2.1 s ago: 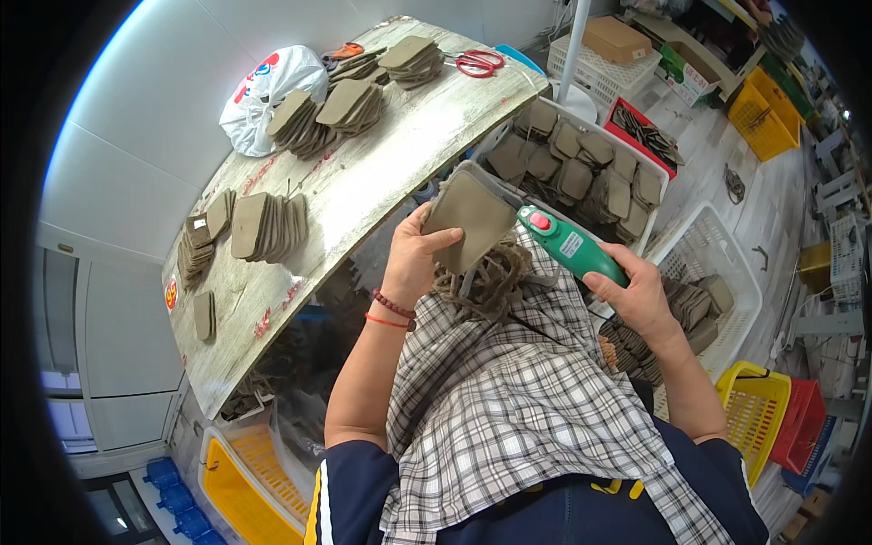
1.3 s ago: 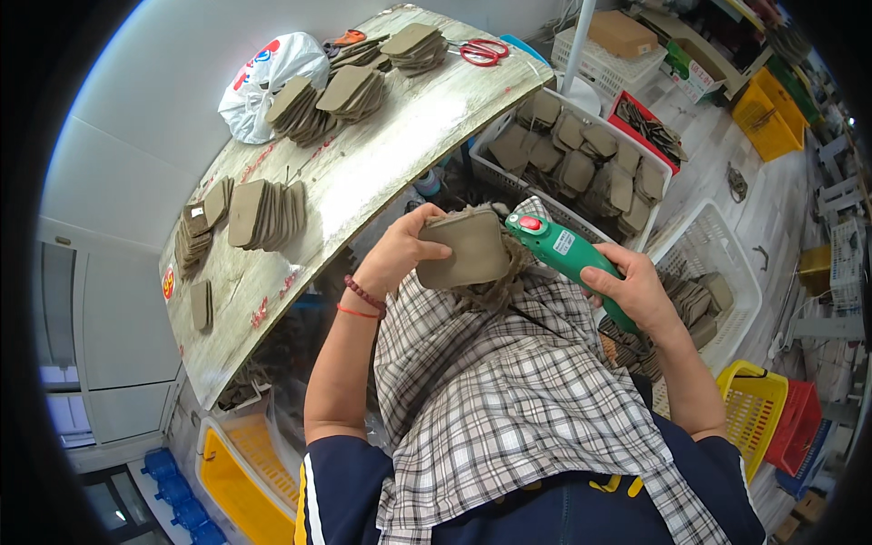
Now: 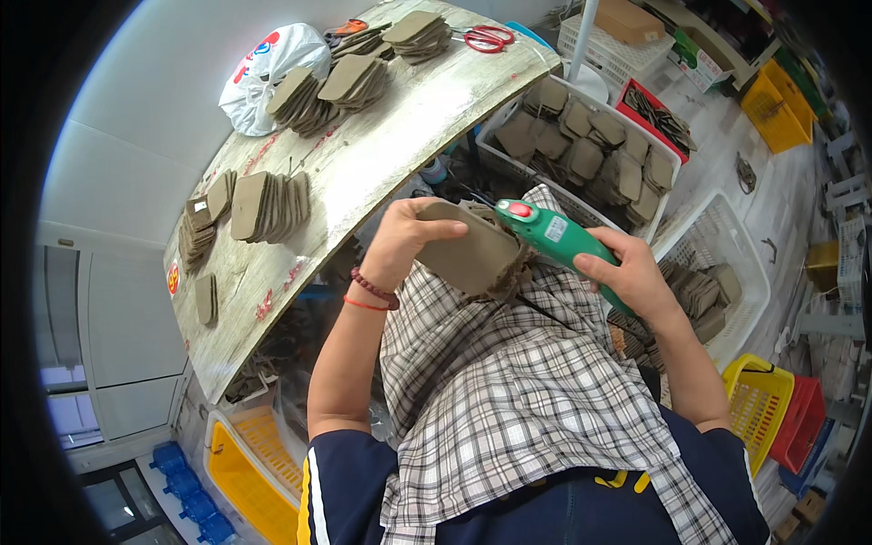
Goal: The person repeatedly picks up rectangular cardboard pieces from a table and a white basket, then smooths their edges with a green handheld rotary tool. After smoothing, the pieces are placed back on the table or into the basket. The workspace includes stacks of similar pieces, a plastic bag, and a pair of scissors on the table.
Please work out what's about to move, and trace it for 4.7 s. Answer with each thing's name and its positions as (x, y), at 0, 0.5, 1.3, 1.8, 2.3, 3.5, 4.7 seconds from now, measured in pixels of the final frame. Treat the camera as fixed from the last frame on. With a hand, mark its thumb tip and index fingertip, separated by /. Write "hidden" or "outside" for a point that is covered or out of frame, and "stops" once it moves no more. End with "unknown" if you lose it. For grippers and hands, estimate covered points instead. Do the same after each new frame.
green electric cutter: (559, 238) (551, 251) (544, 237) (542, 231) (566, 216) (533, 150) (483, 82)
olive rectangular pad: (469, 249) (465, 248) (434, 204) (448, 212) (331, 208) (365, 75) hidden
stack of trimmed olive pads: (354, 82) (354, 82) (354, 82) (354, 82) (354, 82) (369, 85) (374, 97)
left hand: (466, 228)/(465, 218) (462, 225)/(462, 217) (412, 205)/(402, 201) (429, 210)/(419, 204) (297, 217)/(292, 214) (359, 82)/(350, 73) (361, 107)/(368, 102)
right hand: (576, 260)/(572, 245) (571, 278)/(569, 252) (558, 265)/(558, 246) (556, 257)/(557, 241) (581, 232)/(579, 226) (541, 169)/(548, 163) (370, 96)/(396, 71)

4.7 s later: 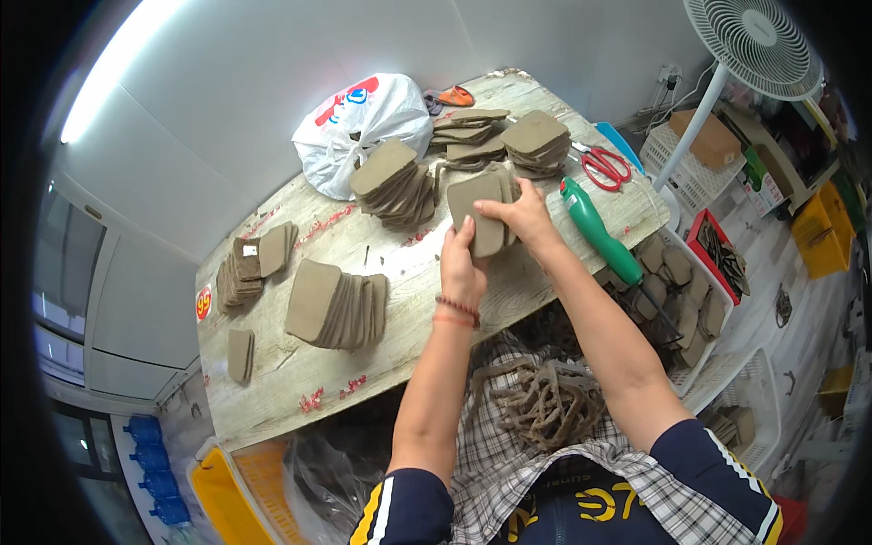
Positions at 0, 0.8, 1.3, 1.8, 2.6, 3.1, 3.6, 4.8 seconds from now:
stack of trimmed olive pads: (484, 210) (506, 260) (500, 271) (469, 254) (676, 376) (697, 455) (639, 447) (634, 450)
left hand: (467, 218)/(474, 210) (491, 260)/(456, 254) (493, 301)/(447, 254) (455, 278)/(459, 260) (637, 414)/(681, 366) (675, 465)/(723, 423) (648, 426)/(671, 377) (640, 409)/(660, 377)
right hand: (479, 207)/(509, 180) (503, 257)/(548, 218) (499, 305)/(532, 246) (456, 282)/(488, 245) (656, 403)/(680, 343) (692, 454)/(705, 461) (632, 446)/(649, 456) (632, 449)/(643, 462)

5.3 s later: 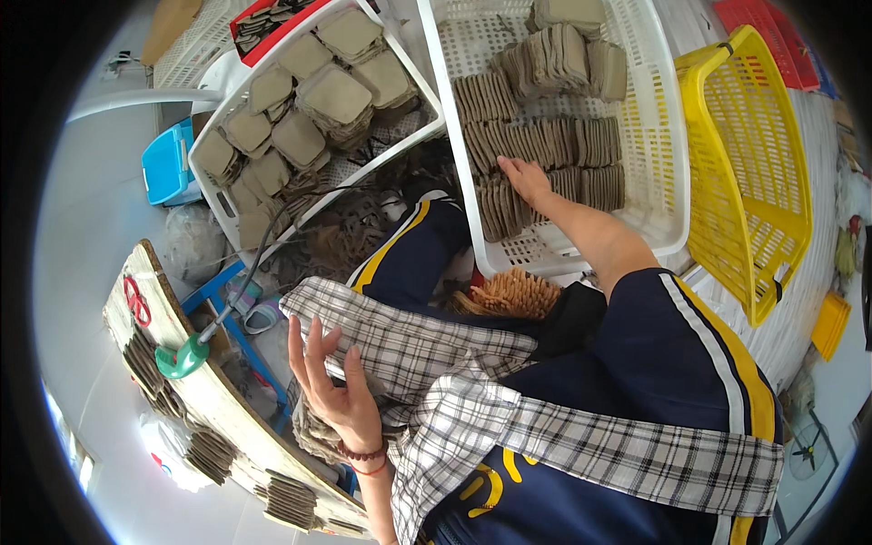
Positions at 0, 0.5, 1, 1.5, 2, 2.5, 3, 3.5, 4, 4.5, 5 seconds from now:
green electric cutter: (181, 358) (181, 358) (181, 358) (181, 358) (181, 358) (181, 358) (181, 358) (181, 358) (181, 358) (181, 358) (178, 334)
stack of fuzzy untrimmed pads: (556, 60) (556, 60) (556, 60) (557, 60) (556, 57) (551, 56) (567, 50) (564, 48) (226, 488) (229, 470) (222, 471)
left hand: (347, 353)/(319, 320) (345, 340)/(332, 316) (348, 344)/(338, 320) (346, 340)/(344, 317) (348, 344)/(345, 320) (354, 347)/(349, 325) (364, 328)/(355, 305) (361, 321)/(346, 304) (202, 446)/(199, 398) (232, 473)/(218, 453) (233, 454)/(226, 466)
right hand: (499, 165)/(507, 169) (509, 172)/(516, 160) (624, 86)/(602, 104) (593, 74)/(558, 95) (584, 59)/(562, 84) (574, 57)/(558, 77) (586, 58)/(572, 62) (596, 56)/(580, 55) (259, 459)/(217, 492) (219, 412)/(221, 429) (193, 341)/(163, 328)

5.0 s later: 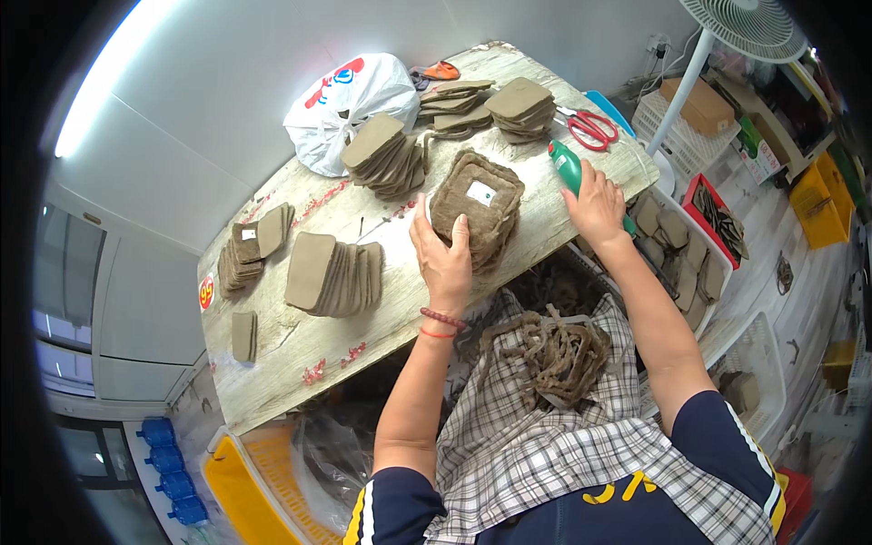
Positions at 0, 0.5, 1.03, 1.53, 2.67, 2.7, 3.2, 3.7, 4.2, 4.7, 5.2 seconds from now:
green electric cutter: (574, 176) (613, 230) (632, 325) (622, 358) (651, 354) (651, 357) (642, 385) (625, 380) (617, 394) (601, 399) (592, 390)
stack of fuzzy untrimmed pads: (477, 208) (484, 205) (483, 243) stops
olive rectangular pad: (477, 193) (480, 188) (416, 174) (511, 264) (566, 321) (565, 322) (551, 351) (541, 379) (513, 387) (538, 411) (513, 397)
left hand: (459, 219)/(422, 196) (494, 226)/(473, 191) (427, 193)/(421, 177) (513, 279)/(495, 253) (571, 337)/(567, 307) (568, 338)/(566, 308) (544, 361)/(548, 317) (531, 384)/(541, 354) (508, 370)/(503, 351) (538, 399)/(540, 335) (503, 379)/(502, 362)
right hand: (568, 192)/(586, 164) (611, 248)/(621, 237) (635, 347)/(634, 331) (622, 392)/(627, 367) (652, 387)/(649, 359) (654, 389)/(651, 359) (643, 418)/(658, 379) (631, 408)/(630, 390) (627, 422)/(627, 398) (612, 429)/(611, 400) (602, 419)/(603, 390)

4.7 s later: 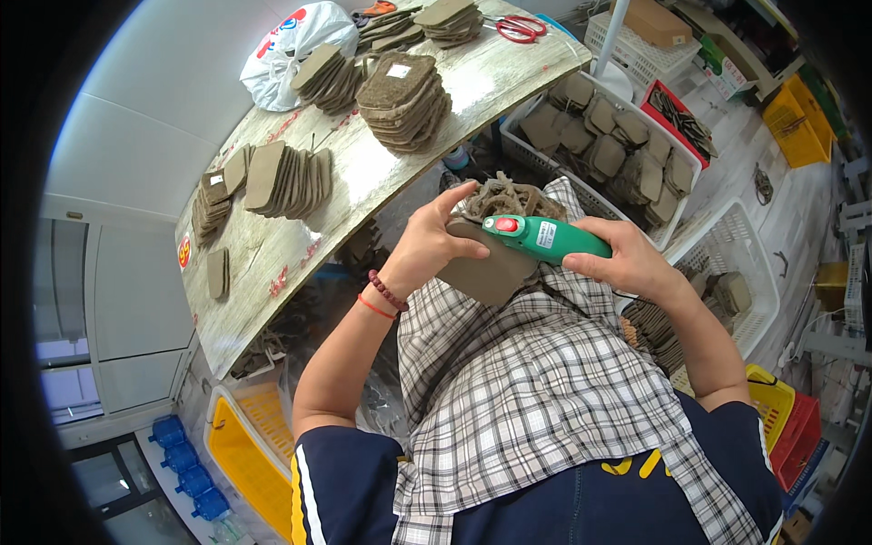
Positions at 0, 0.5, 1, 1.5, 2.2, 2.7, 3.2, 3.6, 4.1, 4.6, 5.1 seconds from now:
green electric cutter: (549, 238) (540, 234) (511, 223) (569, 216) (569, 215) (573, 213) (573, 218) (550, 174) (568, 189) (584, 178) (602, 207)
olive rectangular pad: (486, 266) (455, 249) (465, 259) (349, 200) stops
olive rectangular pad: (395, 80) (395, 80) (395, 80) (395, 80) (395, 80) (395, 80) (399, 66) (366, 91) (446, 112) (493, 143) (491, 184)
leaning stack of olive pads: (287, 181) (287, 181) (287, 181) (287, 181) (282, 166) (263, 170) stops
left hand: (484, 251)/(476, 187) (444, 233)/(442, 219) (450, 236)/(454, 225) (329, 220)/(307, 217) (318, 184)/(276, 145) (347, 112)/(329, 95) (397, 91)/(393, 74) (371, 105)/(359, 94) (450, 126)/(438, 112) (499, 163)/(490, 143) (480, 198)/(483, 172)
right hand: (566, 265)/(564, 243) (555, 260)/(555, 238) (528, 246)/(527, 231) (578, 233)/(578, 231) (575, 232)/(577, 230) (580, 231)/(583, 227) (579, 236)/(583, 231) (556, 201)/(563, 191) (573, 217)/(577, 204) (586, 204)/(587, 192) (612, 238)/(615, 212)

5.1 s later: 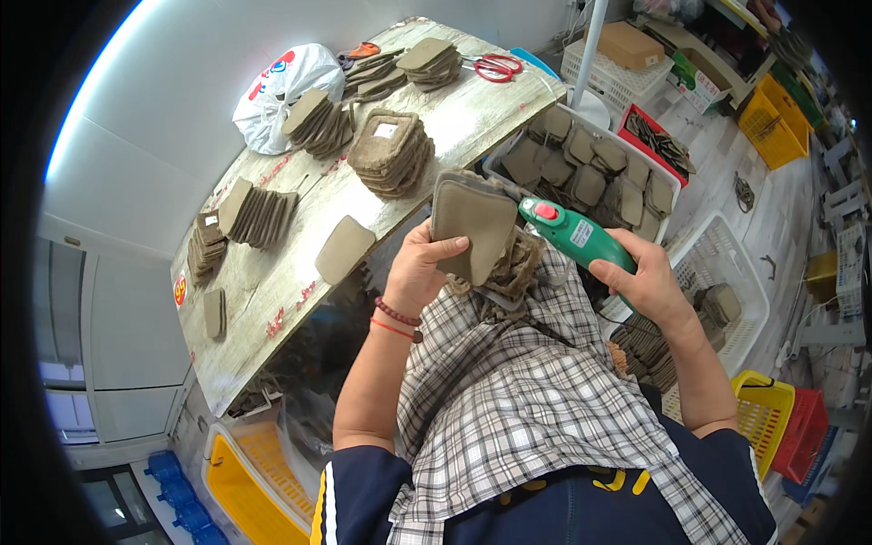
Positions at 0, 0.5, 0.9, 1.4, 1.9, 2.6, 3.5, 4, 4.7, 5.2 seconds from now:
green electric cutter: (580, 238) (564, 261) (560, 265) (553, 279) (521, 278) (547, 251) (536, 220) (556, 222) (585, 211) (580, 249)
olive rectangular pad: (473, 226) (485, 259) (464, 275) (444, 284) (466, 312) (329, 248) stops
olive rectangular pad: (383, 139) (383, 139) (383, 139) (383, 139) (383, 139) (383, 139) (384, 143) (441, 148) (476, 195) (474, 230)
left hand: (465, 239)/(466, 213) (478, 271)/(484, 243) (447, 275)/(444, 258) (432, 267)/(432, 256) (463, 295)/(463, 279) (361, 185)/(339, 165) (386, 156)/(373, 141) (445, 165)/(430, 147) (477, 216)/(473, 185) (463, 243)/(467, 207)
right hand: (592, 267)/(594, 242) (572, 291)/(581, 257) (575, 289)/(573, 273) (569, 304)/(565, 277) (542, 302)/(537, 280) (556, 268)/(558, 267) (541, 248)/(547, 231) (561, 252)/(565, 233) (595, 240)/(593, 225) (590, 281)/(596, 245)

